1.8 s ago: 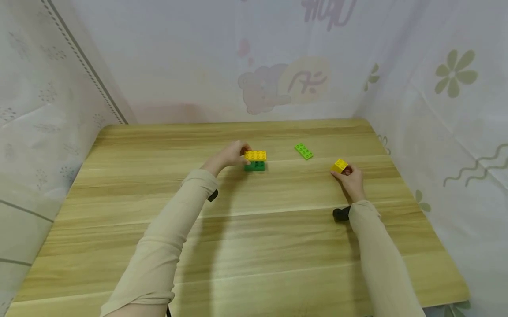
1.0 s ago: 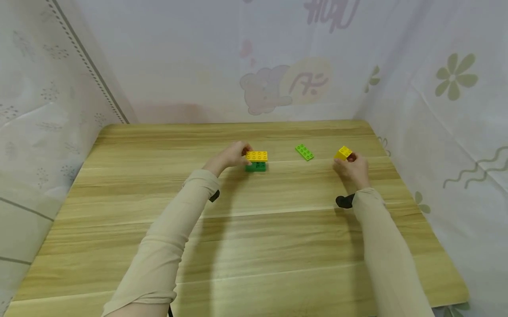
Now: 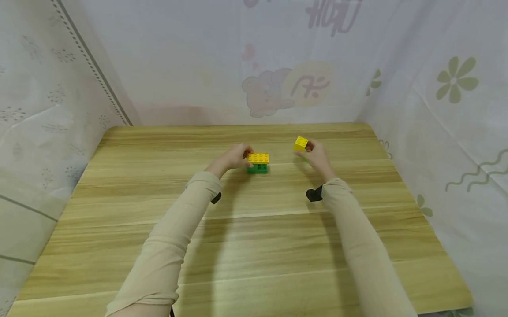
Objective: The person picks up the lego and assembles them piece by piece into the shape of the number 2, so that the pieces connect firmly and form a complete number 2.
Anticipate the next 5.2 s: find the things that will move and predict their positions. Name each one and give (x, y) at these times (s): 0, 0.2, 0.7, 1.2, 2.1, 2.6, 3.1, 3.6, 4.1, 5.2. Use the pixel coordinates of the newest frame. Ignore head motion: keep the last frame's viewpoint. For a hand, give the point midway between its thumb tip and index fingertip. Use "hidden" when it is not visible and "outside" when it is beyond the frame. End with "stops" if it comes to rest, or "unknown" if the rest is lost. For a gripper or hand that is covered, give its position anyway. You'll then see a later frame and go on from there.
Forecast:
yellow square brick: (300, 144) (293, 144) (279, 144) (272, 144) (267, 148) (266, 151) stops
right hand: (293, 148) (285, 148) (271, 148) (264, 148) (259, 152) (258, 153) (256, 155) stops

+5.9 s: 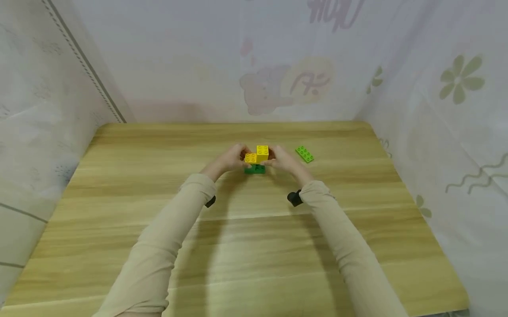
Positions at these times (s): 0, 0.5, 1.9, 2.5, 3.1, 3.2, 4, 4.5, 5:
lime green flat brick: (305, 154) (305, 154) (305, 154) (305, 154) (304, 155) (304, 155) (305, 154) (304, 154) (296, 138)
right hand: (254, 158) (253, 154) (282, 153) (293, 153) (299, 156) (300, 155) (301, 157) (301, 158) (294, 142)

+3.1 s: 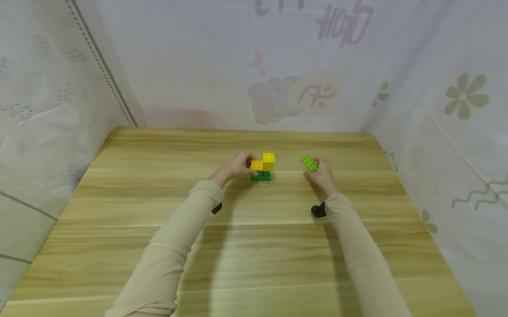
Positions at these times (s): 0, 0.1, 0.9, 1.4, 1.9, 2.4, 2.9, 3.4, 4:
lime green flat brick: (310, 164) (309, 164) (310, 163) (309, 164) (303, 147) (288, 139) (279, 138) (272, 138) (266, 140)
right hand: (304, 165) (305, 164) (307, 166) (306, 167) (300, 151) (284, 143) (276, 142) (269, 141) (264, 143)

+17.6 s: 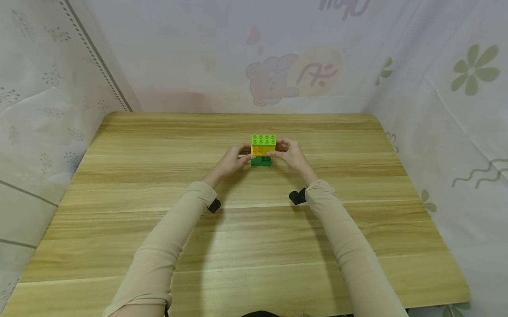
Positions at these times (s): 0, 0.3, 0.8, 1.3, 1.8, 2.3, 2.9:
green and yellow brick assembly: (261, 157) (261, 157) (263, 164) (263, 168) stops

